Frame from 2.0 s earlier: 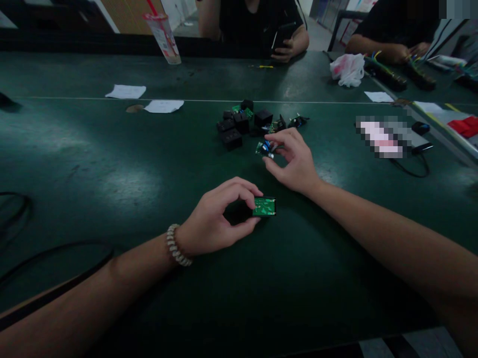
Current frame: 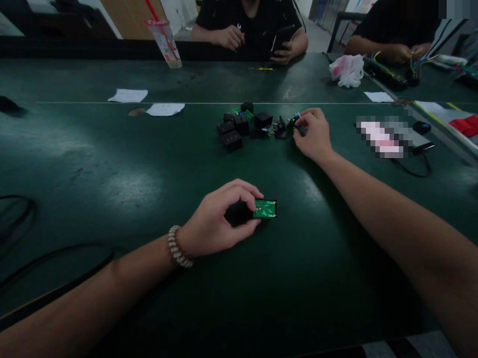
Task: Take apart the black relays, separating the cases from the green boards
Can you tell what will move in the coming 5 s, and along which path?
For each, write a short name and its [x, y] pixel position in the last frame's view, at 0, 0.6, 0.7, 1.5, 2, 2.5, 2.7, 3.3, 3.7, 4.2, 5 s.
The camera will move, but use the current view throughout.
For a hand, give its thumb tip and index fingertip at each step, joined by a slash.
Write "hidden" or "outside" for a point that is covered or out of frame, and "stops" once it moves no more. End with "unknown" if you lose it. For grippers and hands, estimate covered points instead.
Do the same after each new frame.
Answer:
black relay case: [241, 124] [241, 124] [241, 124] [250, 124] [255, 135] [265, 159] [272, 171] [291, 190] [291, 185] [295, 147] [285, 121]
right hand: [293, 128]/[293, 126] [243, 139]/[243, 113] [233, 145]/[233, 113] [252, 132]/[243, 115] [260, 134]/[243, 127] [265, 173]/[254, 152] [275, 183]/[259, 164] [287, 205]/[285, 184] [285, 206]/[292, 167] [286, 152]/[290, 147] [242, 144]/[237, 130]

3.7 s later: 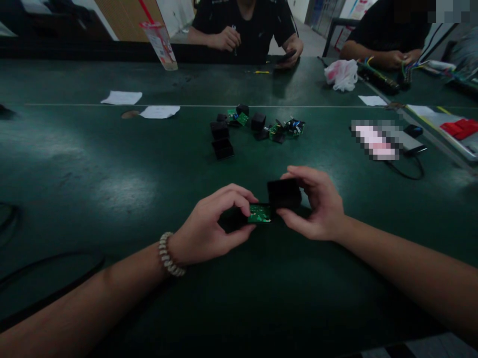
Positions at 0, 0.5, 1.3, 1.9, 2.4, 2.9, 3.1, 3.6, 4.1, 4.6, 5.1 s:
black relay case: [284, 193] [290, 151] [279, 126] stops
black relay case: [223, 148] [223, 148] [223, 148] [226, 148] [252, 163] [268, 186] [269, 191] [269, 192] [270, 132] stops
right hand: [280, 212]/[285, 174] [282, 155]/[285, 151] [237, 148]/[232, 134] [223, 157]/[216, 140] [244, 155]/[245, 156] [276, 183]/[271, 166] [277, 202]/[271, 180] [275, 211]/[276, 186] [271, 150]/[275, 136] [242, 134]/[244, 113] [237, 128]/[245, 122]

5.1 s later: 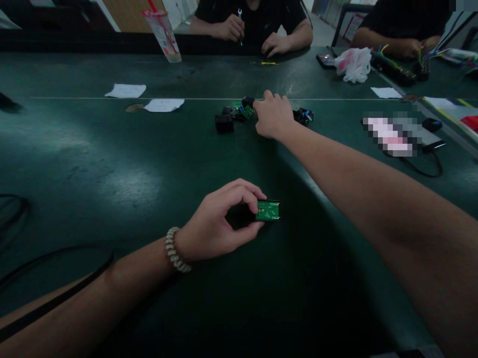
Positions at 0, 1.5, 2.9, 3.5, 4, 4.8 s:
green circuit board with blue component: [247, 111] [243, 111] [287, 187] [289, 148] [290, 131] [290, 131]
right hand: [243, 121]/[251, 115] [237, 130]/[234, 123] [284, 207]/[285, 180] [269, 133]/[267, 122] [226, 131]/[233, 117] [238, 128]/[230, 126]

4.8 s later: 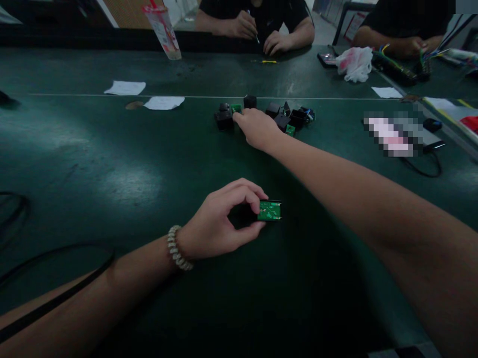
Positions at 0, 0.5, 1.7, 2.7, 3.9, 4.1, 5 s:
black relay with exposed green board: [270, 211] [271, 210] [269, 205] [261, 194] [257, 190] [258, 191] [262, 196]
flat black relay cover plate: hidden [284, 181] [290, 190] [288, 188] [290, 192] [289, 192] [270, 196]
left hand: [260, 223]/[259, 218] [262, 222]/[259, 218] [261, 217]/[258, 212] [259, 208]/[262, 180] [260, 207]/[258, 182] [260, 208]/[258, 183] [269, 214]/[266, 185]
right hand: [239, 127]/[230, 125] [285, 176]/[282, 171] [297, 191]/[294, 170] [293, 200]/[297, 186] [292, 207]/[296, 186] [292, 208]/[296, 195] [275, 207]/[273, 193]

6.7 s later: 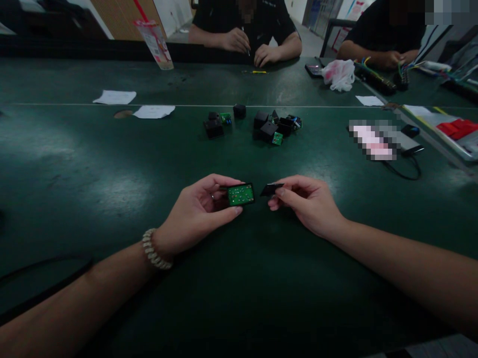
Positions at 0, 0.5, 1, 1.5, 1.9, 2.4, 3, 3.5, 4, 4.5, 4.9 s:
right hand: [274, 193]/[273, 187] [269, 207]/[269, 185] [268, 208]/[272, 187] [268, 211]/[272, 182] [268, 213]/[271, 189] [267, 214]/[277, 195] [277, 189]/[283, 196] [272, 192]/[273, 184] [267, 212]/[269, 186] [269, 210]/[267, 196] [269, 201]/[269, 197]

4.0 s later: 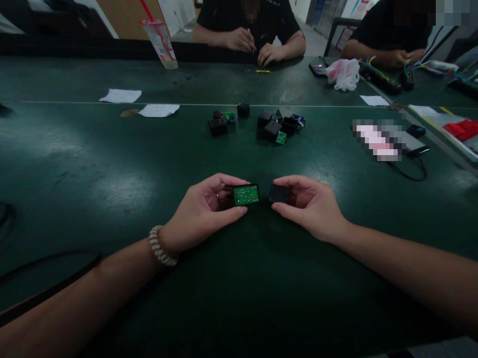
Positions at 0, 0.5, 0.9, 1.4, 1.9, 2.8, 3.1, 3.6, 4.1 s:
right hand: [272, 211]/[274, 185] [274, 208]/[272, 195] [275, 200]/[274, 195] [276, 201]/[278, 189] [276, 198]/[279, 188] [274, 206]/[271, 183] [276, 201]/[273, 187] [279, 192]/[277, 195] [276, 198]/[273, 190]

